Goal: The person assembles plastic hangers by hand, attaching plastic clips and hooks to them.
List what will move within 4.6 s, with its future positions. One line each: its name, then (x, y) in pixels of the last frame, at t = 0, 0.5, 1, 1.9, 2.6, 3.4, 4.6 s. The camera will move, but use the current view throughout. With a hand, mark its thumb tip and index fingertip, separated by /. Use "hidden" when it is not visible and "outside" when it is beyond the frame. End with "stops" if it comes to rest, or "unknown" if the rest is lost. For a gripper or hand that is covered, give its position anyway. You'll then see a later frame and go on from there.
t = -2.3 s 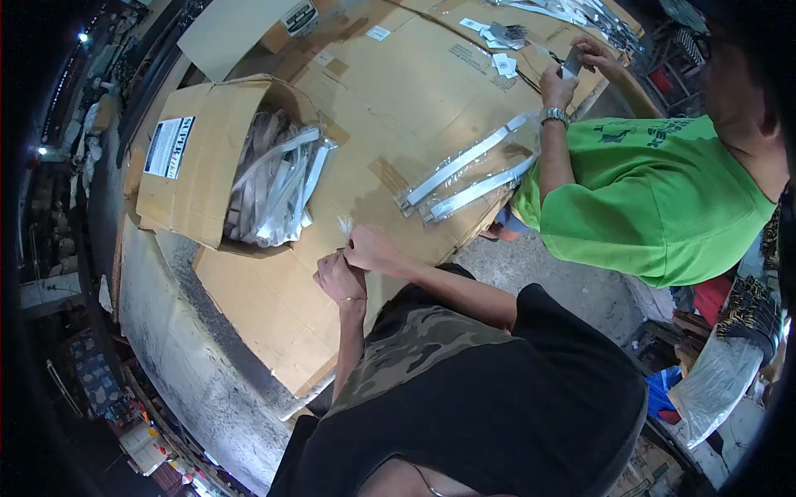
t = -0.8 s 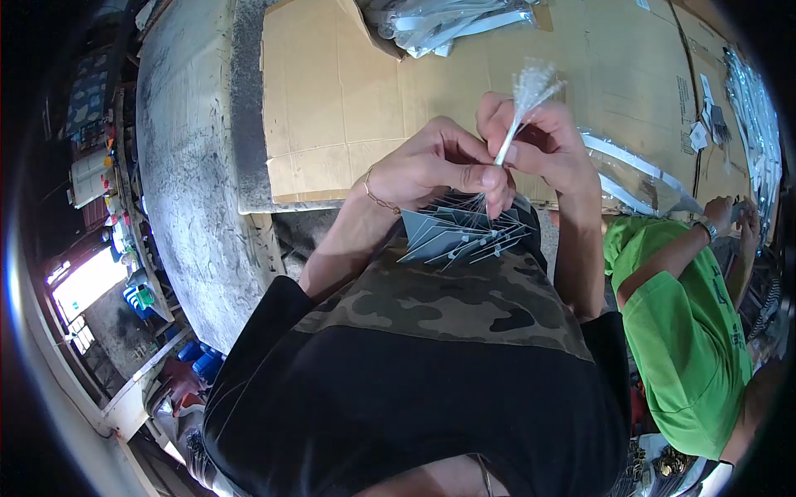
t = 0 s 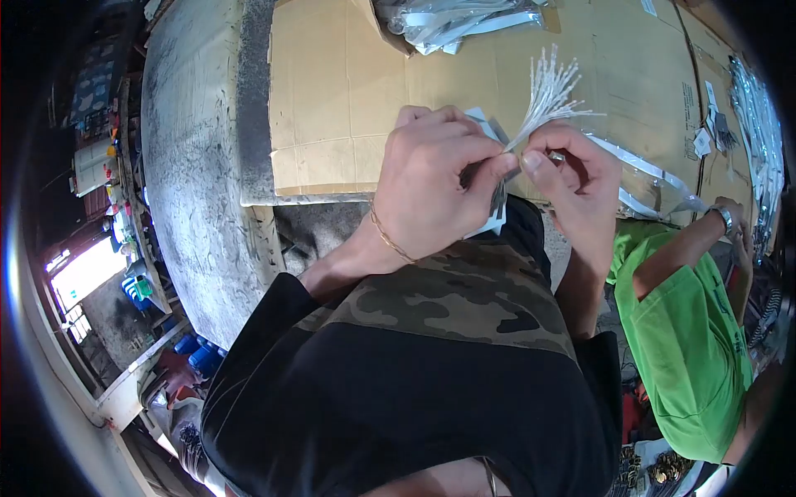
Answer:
bundle of grey tags with white strings: (500, 168) (493, 147) (496, 143) (522, 162) (521, 141) (492, 204) (504, 219)
left hand: (501, 164)/(500, 156) (476, 146)/(485, 139) (485, 153)/(480, 144) (532, 150)/(542, 136) (510, 147)/(525, 133) (510, 176)/(512, 175) (523, 184)/(527, 198)
right hand: (524, 165)/(523, 157) (501, 146)/(508, 142) (508, 144)/(508, 137) (564, 140)/(562, 133) (544, 139)/(540, 130) (540, 156)/(540, 148) (548, 163)/(529, 153)

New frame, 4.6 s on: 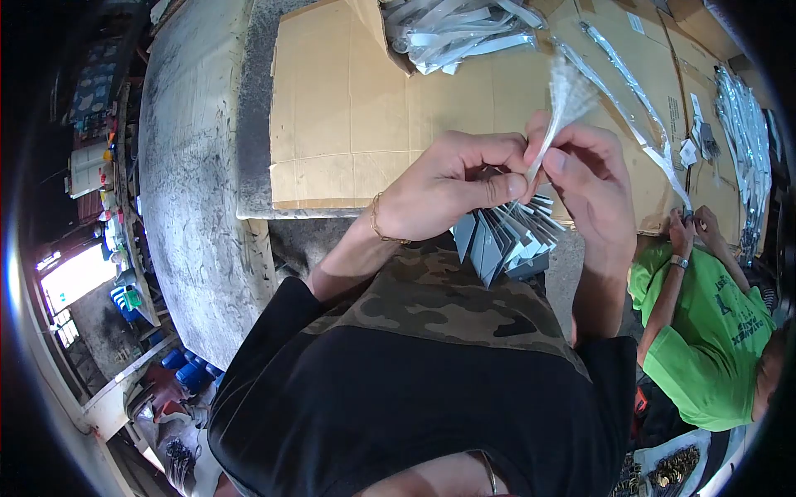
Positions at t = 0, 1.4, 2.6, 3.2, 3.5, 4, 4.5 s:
bundle of grey tags with white strings: (512, 214) (513, 157) (502, 202) (503, 210) (518, 198) (516, 177) (508, 181)
left hand: (528, 182)/(531, 196) (498, 163)/(504, 154) (508, 176)/(509, 177) (513, 176)/(517, 184) (521, 183)/(530, 183) (506, 169)/(506, 158) (484, 167)/(496, 156)
right hand: (550, 163)/(533, 156) (528, 165)/(529, 157) (560, 161)/(560, 148) (527, 158)/(515, 145) (532, 165)/(529, 156) (520, 160)/(524, 154) (513, 168)/(516, 159)

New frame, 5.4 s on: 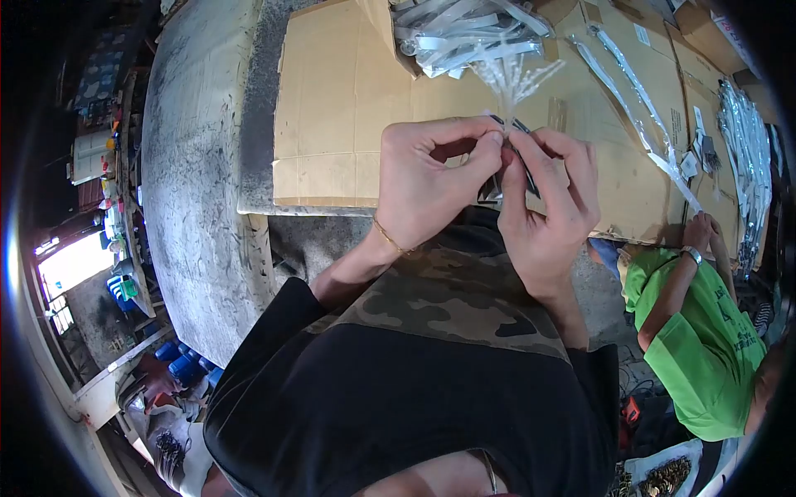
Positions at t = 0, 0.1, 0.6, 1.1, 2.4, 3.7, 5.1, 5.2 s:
bundle of grey tags with white strings: (505, 149) (500, 150) (498, 150) (507, 164) (516, 156) (494, 167) stops
left hand: (491, 139)/(495, 129) (491, 138)/(498, 128) (488, 142)/(492, 130) (473, 137)/(487, 127) (491, 148)/(495, 136) (475, 150)/(481, 140) (480, 151)/(484, 140) (482, 150)/(488, 137)
right hand: (512, 160)/(516, 136) (511, 159)/(515, 135) (505, 153)/(515, 137) (519, 148)/(522, 140) (513, 154)/(525, 144) (500, 156)/(504, 145) (505, 146)/(506, 135) (506, 144)/(506, 133)

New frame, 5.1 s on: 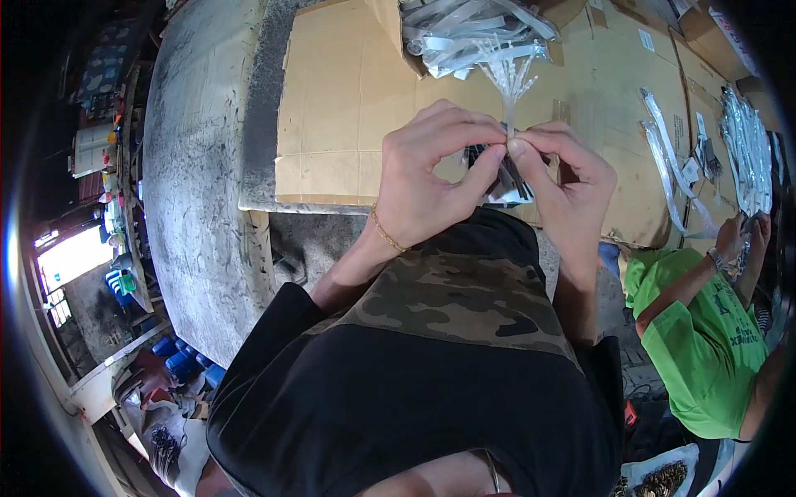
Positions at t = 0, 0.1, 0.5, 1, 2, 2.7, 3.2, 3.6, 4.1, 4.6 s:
bundle of grey tags with white strings: (505, 168) (508, 167) (518, 160) (514, 152) (499, 192) (499, 180) (505, 180) (505, 185) (511, 146) (500, 159)
left hand: (490, 153)/(494, 142) (491, 152)/(498, 139) (497, 156)/(506, 146) (491, 156)/(503, 145) (480, 158)/(492, 149) (491, 146)/(496, 133) (499, 148)/(503, 137) (504, 150)/(508, 140) (499, 136)/(497, 126) (488, 134)/(483, 119)
right hand: (515, 148)/(516, 138) (515, 147)/(516, 136) (521, 152)/(519, 139) (512, 170)/(510, 153) (501, 175)/(499, 163) (504, 156)/(500, 150) (513, 162)/(512, 157) (512, 164)/(510, 162) (511, 141)/(522, 135) (502, 141)/(507, 131)

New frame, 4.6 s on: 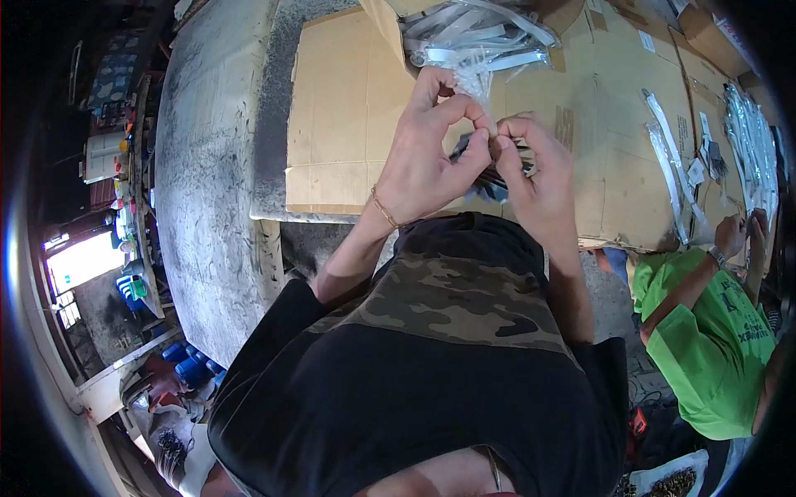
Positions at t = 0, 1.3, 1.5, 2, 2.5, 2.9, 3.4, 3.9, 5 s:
bundle of grey tags with white strings: (495, 164) (493, 167) (498, 170) (498, 180) (516, 141) (491, 141) (505, 131) stops
left hand: (481, 140)/(476, 126) (486, 130)/(484, 122) (483, 124)/(484, 121) (426, 61)/(434, 70) (352, 162)/(356, 168) (282, 170)/(284, 174) (269, 177)/(267, 177) (242, 198)/(243, 197) (494, 210)/(496, 204)
right hand: (495, 146)/(500, 137) (499, 136)/(493, 128) (509, 128)/(507, 108) (510, 141)/(501, 113) (531, 119)/(525, 114) (512, 123)/(506, 117) (520, 104)/(517, 103) (551, 131)/(557, 126) (505, 228)/(505, 220)

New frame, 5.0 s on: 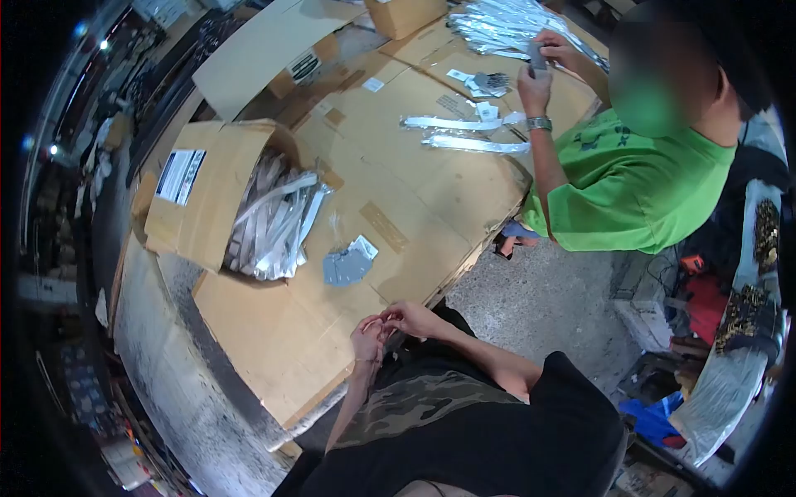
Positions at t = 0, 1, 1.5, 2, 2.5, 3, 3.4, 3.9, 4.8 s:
plastic-wrapped white belt with black hook: hidden (264, 212) (270, 208) (294, 195) (226, 296) (218, 404) (201, 400) (198, 392) (188, 397)
left hand: (378, 321)/(377, 315) (269, 382)/(271, 377) (313, 307)/(316, 308) (264, 196)/(296, 185) (230, 309)/(228, 275) (241, 406)/(236, 399) (180, 411)/(177, 396) (185, 370)/(185, 362) (166, 364)/(158, 355)
right hand: (388, 325)/(385, 320) (264, 224)/(263, 216) (287, 203)/(283, 198) (325, 178)/(307, 173) (347, 349)/(333, 319) (185, 359)/(171, 312) (179, 379)/(171, 365) (155, 348)/(159, 343) (146, 365)/(145, 355)

